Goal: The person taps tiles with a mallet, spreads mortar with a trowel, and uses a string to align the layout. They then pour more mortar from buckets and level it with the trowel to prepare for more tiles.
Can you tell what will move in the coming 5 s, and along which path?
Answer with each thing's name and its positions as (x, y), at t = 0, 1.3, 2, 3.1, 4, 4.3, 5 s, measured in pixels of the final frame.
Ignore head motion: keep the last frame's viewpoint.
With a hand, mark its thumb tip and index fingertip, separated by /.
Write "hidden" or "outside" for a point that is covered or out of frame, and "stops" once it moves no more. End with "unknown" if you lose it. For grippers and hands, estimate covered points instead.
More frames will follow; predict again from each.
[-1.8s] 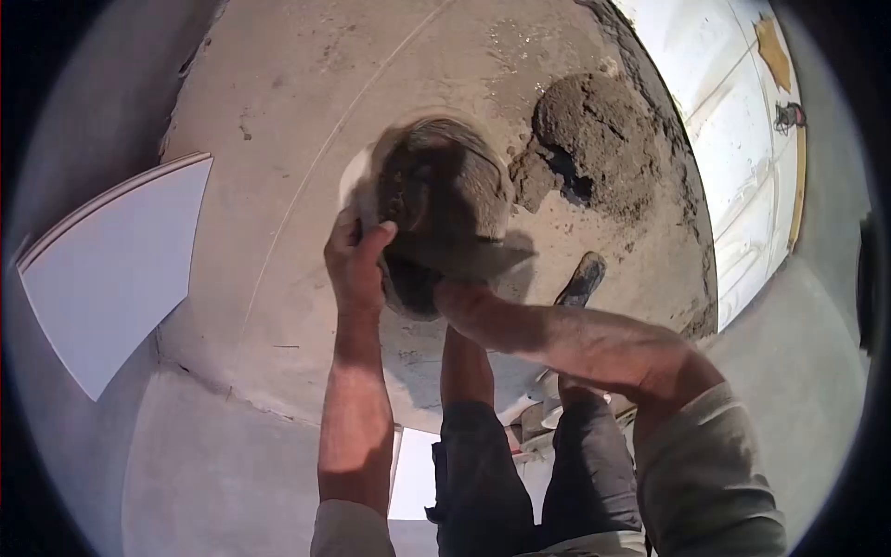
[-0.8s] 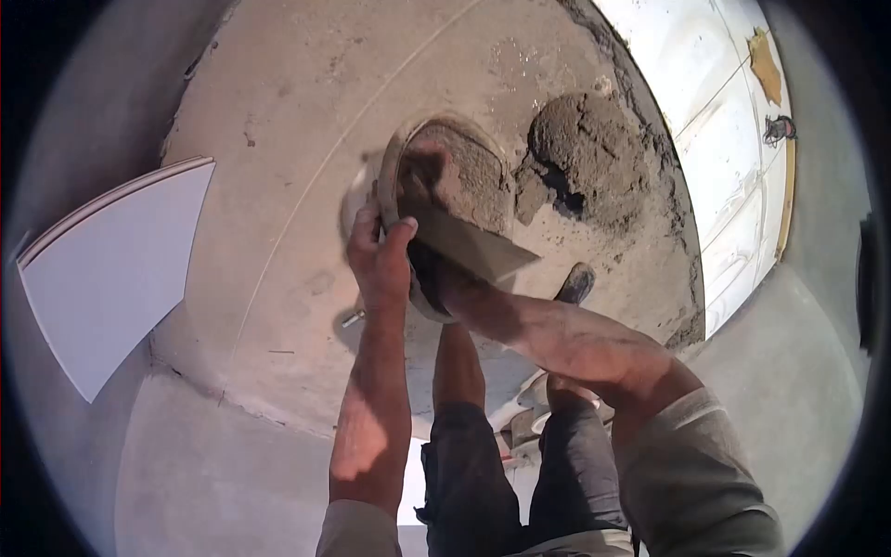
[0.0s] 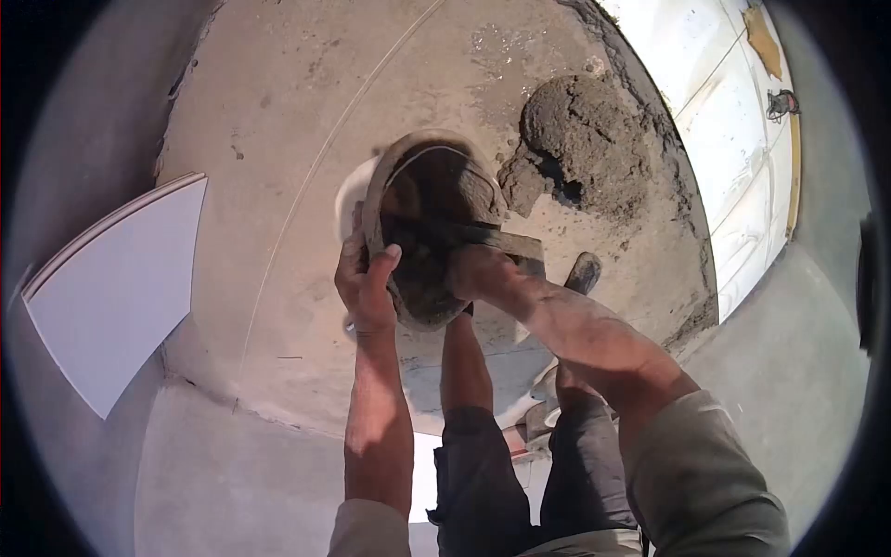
rectangular steel trowel: (466, 248) (503, 261) (679, 293) (671, 286) (676, 249) (623, 162) (633, 214)
beige mortar bucket with wire handle: (432, 230) (402, 236) (412, 228) outside hidden hidden hidden
left hand: (392, 254)/(372, 218) (348, 267)/(331, 245) (331, 312)/(301, 283) outside outside outside (480, 11)/outside
right hand: (459, 269)/(470, 269) (503, 297)/(512, 306) (651, 307)/(659, 311) (652, 301)/(656, 300) (670, 255)/(657, 267) (611, 162)/(601, 180) (632, 224)/(619, 228)

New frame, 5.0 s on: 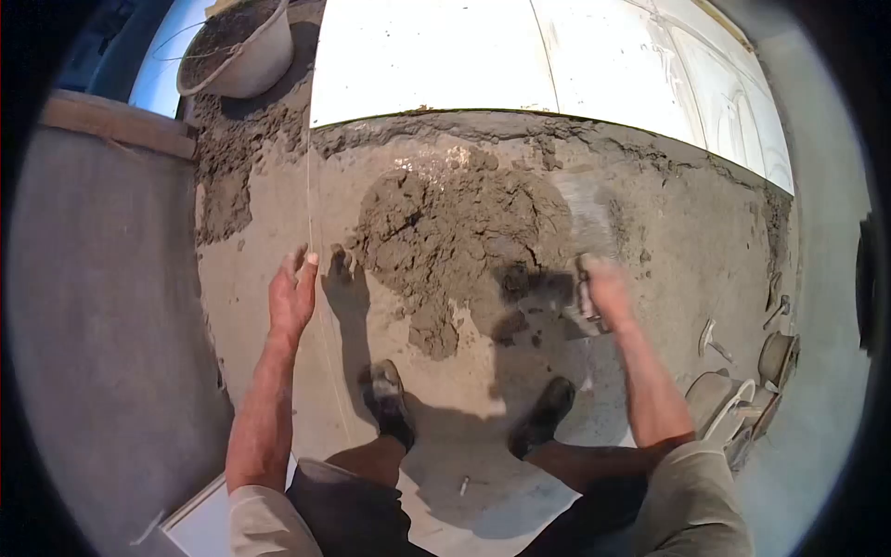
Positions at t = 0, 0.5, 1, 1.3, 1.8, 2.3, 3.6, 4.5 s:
rectangular steel trowel: (588, 251) (472, 252) (458, 223) (407, 245) (399, 193) (400, 247) (526, 242) (574, 204)
left hand: (307, 255)/(299, 248) (294, 187)/(285, 178) (286, 223)/(289, 225) (299, 216)/(305, 219) (287, 221)/(302, 223) (284, 238)/(307, 233) (294, 218)/(303, 219) (296, 253)/(291, 251)
right hand: (593, 261)/(588, 276) (438, 255)/(455, 266) (434, 246)/(461, 245) (404, 263)/(427, 260) (392, 220)/(418, 216) (406, 279)/(433, 274) (523, 246)/(533, 253) (564, 200)/(580, 208)

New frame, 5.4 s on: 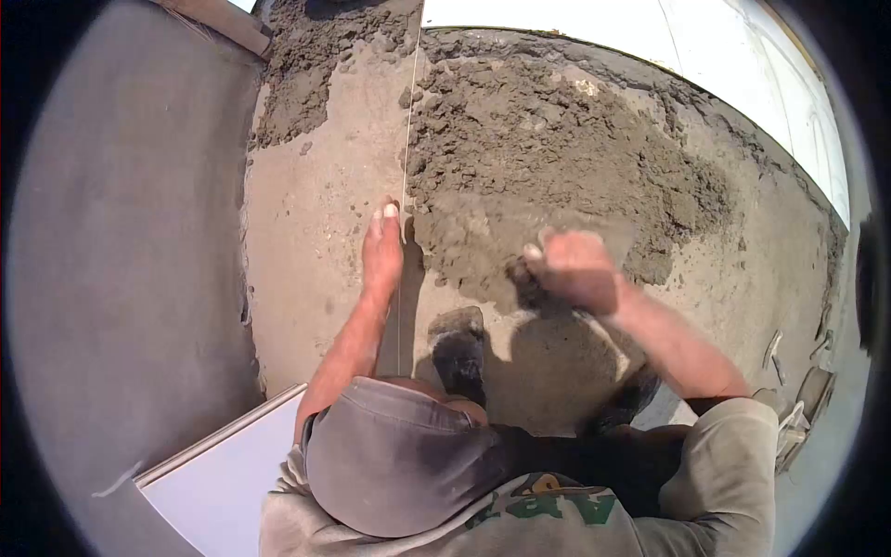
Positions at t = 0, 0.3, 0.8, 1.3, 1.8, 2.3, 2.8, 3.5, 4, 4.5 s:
rectangular steel trowel: (536, 244) (514, 267) (514, 253) (525, 131) (606, 103) (664, 142) (655, 152) (689, 138) (696, 160) (666, 146)
left hand: (392, 209)/(388, 201) (381, 223)/(388, 213) (367, 221)/(383, 215) (363, 179)/(375, 174) (352, 183)/(362, 181) (362, 189)/(370, 185) (413, 169)/(412, 166) (346, 179)/(350, 173) (363, 167)/(368, 163) (365, 176)/(371, 171)
right hand: (533, 256)/(553, 253) (507, 282)/(527, 269) (512, 271)/(525, 268) (524, 132)/(545, 133) (610, 108)/(627, 117) (665, 162)/(686, 161) (659, 164)/(677, 161) (692, 149)/(708, 153) (704, 142)/(708, 159) (665, 130)/(672, 145)

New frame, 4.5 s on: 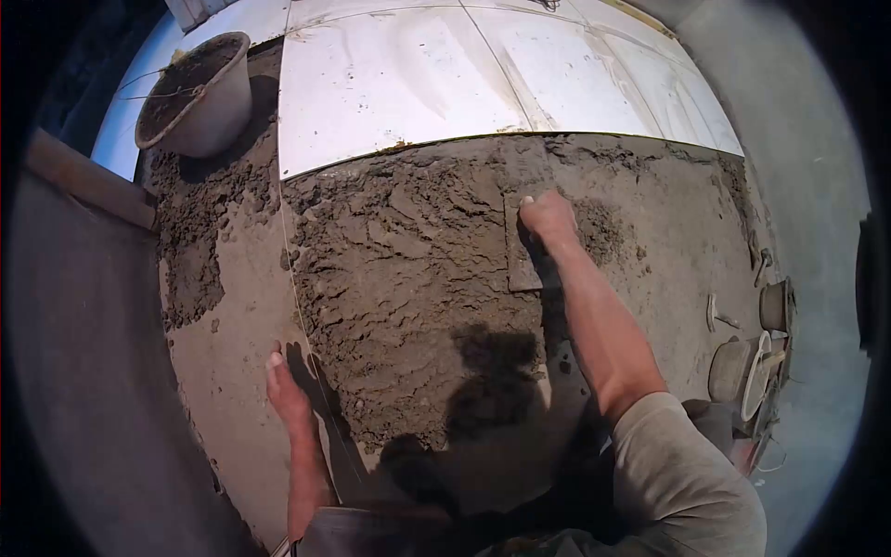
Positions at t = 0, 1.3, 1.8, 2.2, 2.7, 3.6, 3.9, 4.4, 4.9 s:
rectangular steel trowel: (532, 216) (565, 166) (535, 260) (558, 291) (566, 281) (603, 258) (627, 284) (642, 286) (627, 282)
left hand: (273, 357)/(277, 344) (285, 349)/(286, 342) (307, 341)/(300, 336) (333, 330)/(318, 323) (353, 327)/(337, 316) (334, 331)/(321, 321) (338, 329)/(323, 318) (358, 321)/(344, 309) (368, 319)/(351, 303)
right hand: (526, 202)/(538, 210) (568, 195)/(586, 188) (534, 274)/(547, 264) (563, 326)/(572, 314) (576, 297)/(583, 290) (590, 244)/(604, 246) (622, 262)/(625, 270) (619, 315)/(639, 311) (606, 296)/(621, 295)

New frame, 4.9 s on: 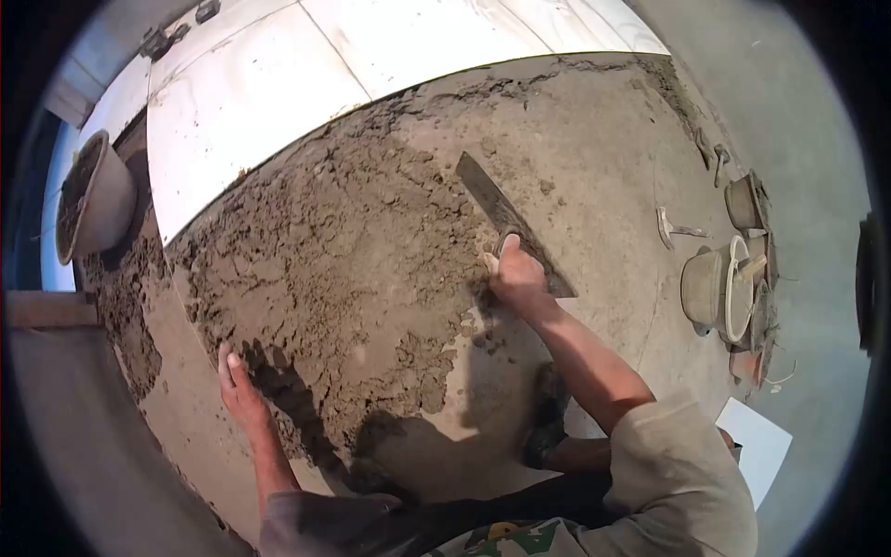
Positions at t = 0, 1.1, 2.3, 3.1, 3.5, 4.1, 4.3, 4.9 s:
rectangular steel trowel: (515, 230) (744, 372) (789, 288) (812, 318) (838, 356) hidden hidden (502, 105)
tan mortar bucket with orange rim: (757, 309) (757, 309) (765, 308) (789, 334) (812, 393) (819, 449) (767, 427) (527, 213)
left hand: (229, 357)/(225, 343) (706, 202)/(640, 198) (739, 339)/(723, 344) (773, 453)/(755, 461) (757, 466)/(736, 468) (773, 474)/(791, 424) (715, 489)/(728, 438) (523, 246)/(497, 280)
right hand: (492, 254)/(513, 247) (750, 405)/(743, 390) (791, 302)/(789, 301) (814, 349)/(807, 348) (837, 405)/(833, 402) unknown

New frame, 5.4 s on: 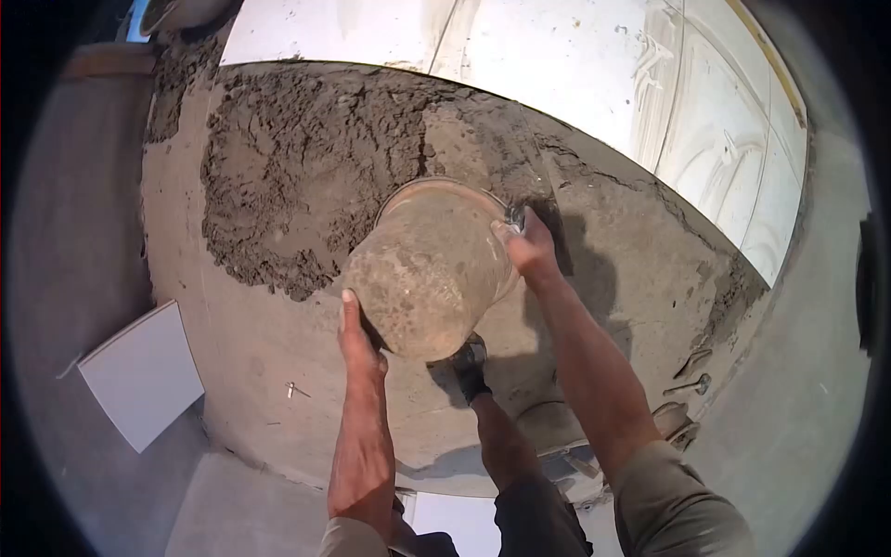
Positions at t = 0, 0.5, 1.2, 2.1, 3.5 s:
rectangular steel trowel: (529, 202) hidden hidden (661, 506) (304, 455)
tan mortar bucket with orange rim: (432, 269) (562, 333) (598, 300) (588, 458) (114, 119)
left hand: (349, 294)/(365, 285) (563, 388)/(521, 327) (644, 282)/(622, 252) (516, 364)/(507, 352) (91, 208)/(109, 211)
right hand: (499, 223)/(513, 212) (618, 311)/(608, 310) (608, 331)/(595, 333) (620, 525)/(615, 516) (302, 499)/(303, 496)

